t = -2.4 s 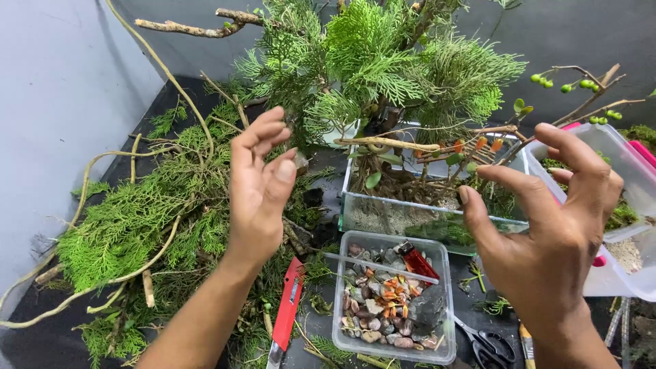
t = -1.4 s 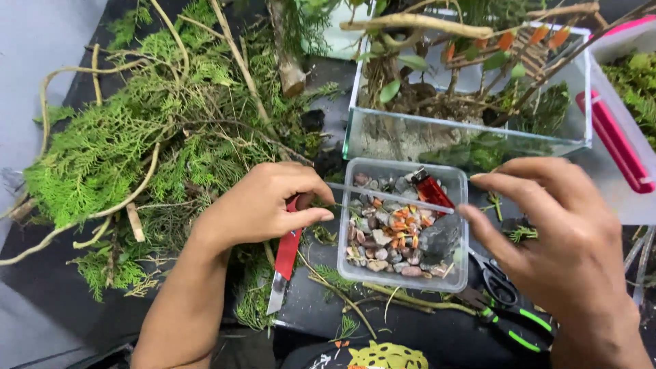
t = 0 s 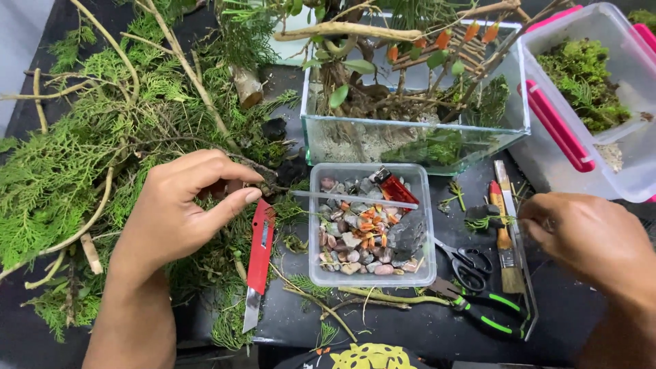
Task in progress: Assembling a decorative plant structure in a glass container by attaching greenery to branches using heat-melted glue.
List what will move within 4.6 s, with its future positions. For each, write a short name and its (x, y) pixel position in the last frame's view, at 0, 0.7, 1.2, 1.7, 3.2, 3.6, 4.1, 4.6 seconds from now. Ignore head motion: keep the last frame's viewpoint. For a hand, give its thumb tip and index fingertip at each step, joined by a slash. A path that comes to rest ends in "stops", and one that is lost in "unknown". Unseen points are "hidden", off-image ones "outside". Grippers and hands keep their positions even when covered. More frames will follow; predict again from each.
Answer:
clear plastic tub of pebbles: (371, 224) (371, 224) (371, 224) (371, 224) (391, 232) (443, 284) (406, 243) (364, 222)
red lighter: (395, 190) (395, 190) (395, 190) (395, 190) (415, 193) (463, 241) (435, 202) (396, 187)
long green cypress sprig: (494, 219) (532, 149) hidden hidden hidden hidden hidden hidden
left hand: (257, 194)/(259, 184) (282, 186)/(285, 182) (227, 203)/(229, 186) (289, 213)/(292, 206) (342, 241)/(336, 255) (395, 313)/(383, 320) (360, 258)/(351, 269) (332, 224)/(325, 236)
right hand: (528, 227)/(529, 225) (578, 169)/(578, 159) (521, 178)/(528, 161) (450, 195)/(458, 175) (458, 223)/(465, 251) (514, 271)/(521, 293) (483, 241)/(495, 268) (442, 225)/(452, 248)

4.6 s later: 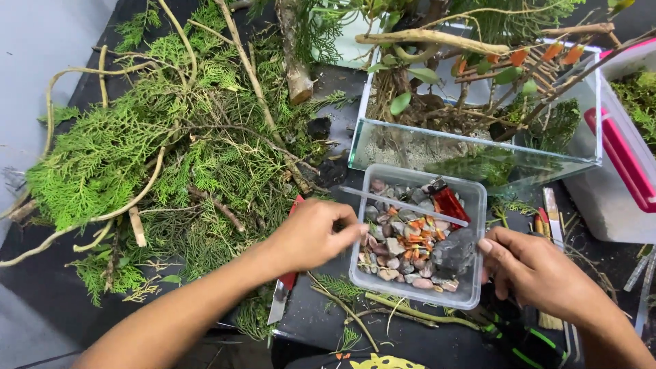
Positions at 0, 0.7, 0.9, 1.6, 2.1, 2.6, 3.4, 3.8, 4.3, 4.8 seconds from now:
clear plastic tub of pebbles: (418, 236) (426, 239) (449, 266) stops
red lighter: (447, 203) (473, 201) stops
small thin green stem: hidden (501, 216) (505, 218) (432, 211) (428, 210) (422, 219) (416, 212) (420, 209) (421, 209) (425, 211)
left hand: (369, 230)/(359, 241) (343, 230)/(345, 224) (335, 217)/(336, 212) (431, 209)/(438, 195) (421, 213)/(427, 198) (418, 225)/(423, 217) (414, 219)/(416, 214) (423, 229)/(424, 197) (421, 218)/(417, 204) (423, 222)/(419, 206)
right hand: (482, 247)/(490, 273) (481, 249)/(488, 268) (511, 236)/(514, 249) (421, 227)/(420, 220) (440, 219)/(431, 226) (417, 229)/(411, 243) (423, 222)/(425, 218) (426, 217)/(428, 218) (429, 217)/(431, 216) (434, 214)/(435, 210)

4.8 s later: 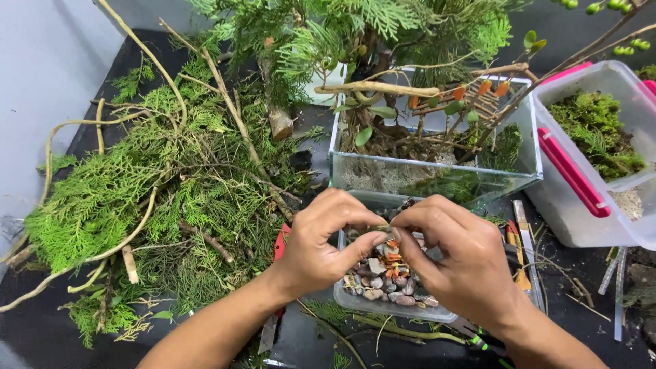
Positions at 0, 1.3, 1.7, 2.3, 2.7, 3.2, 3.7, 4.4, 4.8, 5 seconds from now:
red lighter: (408, 204) (408, 204) (408, 204) (407, 215) (416, 216) (401, 217) (403, 216) (413, 220) stops
forked twig with dull green foliage: hidden hidden hidden hidden hidden hidden hidden (260, 216) (244, 193) (222, 177)
small thin green stem: (390, 229) (317, 206) (303, 195) (294, 192) (284, 177) (295, 215) hidden hidden hidden hidden
left hand: (386, 238)/(381, 224) (310, 203)/(309, 203) (298, 196)/(297, 194) (290, 184)/(291, 183) (281, 175)/(282, 173) (287, 217)/(293, 211) (255, 236)/(265, 217) (251, 217)/(258, 210) (234, 192)/(235, 185) (209, 173)/(202, 167)
right hand: (394, 230)/(395, 227) (516, 241)/(522, 241) (432, 279)/(435, 267) (415, 231)/(433, 217) (415, 213)/(431, 198) (417, 228)/(415, 213) stops

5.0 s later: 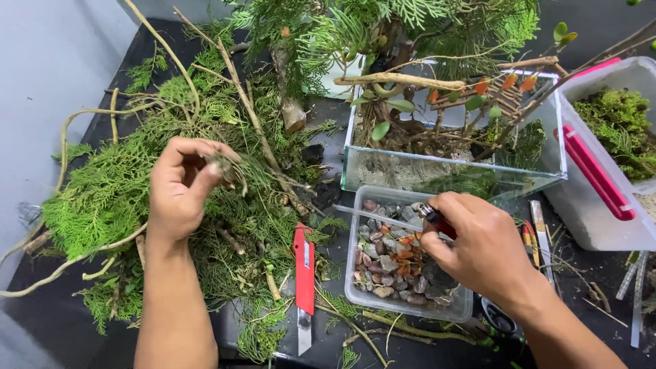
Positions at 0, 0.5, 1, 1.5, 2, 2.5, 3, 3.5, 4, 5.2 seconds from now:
forked twig with dull green foliage: (236, 170) (213, 145) (220, 143) (239, 154) (255, 164) (265, 147) (286, 100) (300, 101) (304, 106) (306, 88)
left hand: (223, 165)/(216, 159) (204, 156)/(192, 157) (228, 158)/(214, 162) (253, 167)/(237, 164) (267, 173)/(250, 159) (267, 156)/(246, 132) (296, 111)/(291, 100) (314, 106)/(301, 92) (329, 108)/(316, 96) (333, 92)/(312, 88)

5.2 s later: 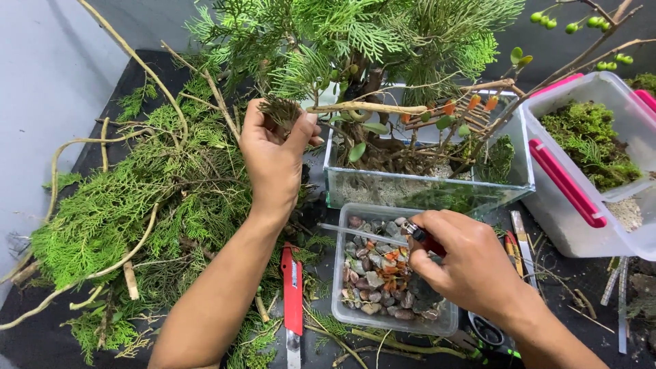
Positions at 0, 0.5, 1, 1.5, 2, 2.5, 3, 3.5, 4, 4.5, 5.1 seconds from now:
red lighter: (423, 238) (424, 237) (424, 237) (425, 237) (426, 237) (424, 235) (432, 265) (448, 245) (464, 242) (456, 247) (440, 247)
forked twig with dull green foliage: (286, 113) (284, 109) (284, 109) (284, 106) (284, 107) (244, 148) (350, 246) (371, 244) (376, 243) (383, 236) (357, 240)
left hand: (312, 116)/(293, 112) (308, 110)/(290, 108) (307, 111)/(289, 106) (308, 114)/(285, 107) (310, 116)/(291, 110) (254, 151)/(233, 141) (353, 256)/(342, 235) (355, 280)/(354, 238) (331, 249)/(334, 244) (320, 253)/(343, 236) (352, 272)/(347, 245)
right hand: (417, 247)/(414, 226) (419, 247)/(416, 225) (419, 247)/(417, 226) (421, 246)/(419, 227) (422, 246)/(419, 232) (418, 246)/(416, 227) (385, 285)/(382, 262) (417, 260)/(422, 270) (441, 257)/(440, 270) (446, 267)/(440, 279) (409, 259)/(421, 272)

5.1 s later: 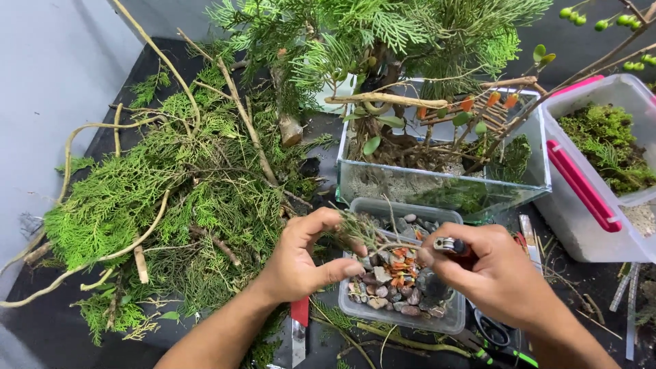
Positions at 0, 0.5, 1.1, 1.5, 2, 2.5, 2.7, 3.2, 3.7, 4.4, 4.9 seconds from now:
red lighter: (451, 246) (449, 256) (486, 248) (492, 246) (485, 250) (484, 248) (480, 247) stops
red utility knife: (299, 311) (299, 311) (299, 311) (299, 311) (299, 293) (318, 304) stops
forked twig with dull green foliage: (367, 236) (294, 209) hidden hidden hidden hidden hidden hidden hidden hidden hidden
small leafy cypress sprig: hidden hidden hidden hidden hidden hidden (304, 241) (288, 230) (265, 243) hidden hidden
left hand: (361, 268)/(357, 240) (272, 205)/(276, 199) (326, 250)/(326, 250) (272, 226)/(273, 204) (292, 269)/(293, 246) (312, 294)/(328, 261) (277, 252)/(285, 227) (258, 224)/(263, 217) (248, 238)/(262, 233) (279, 248)/(274, 247) (302, 243)/(295, 230)
right hand: (419, 257)/(429, 271) (416, 264)/(408, 258) (450, 251)/(445, 254) (458, 249)/(452, 251) (451, 253)/(448, 254) (451, 251)/(448, 253) (448, 252)/(445, 252) (450, 250)/(447, 250) (453, 249)/(450, 250) (450, 249)/(448, 248) (447, 249)/(443, 250)

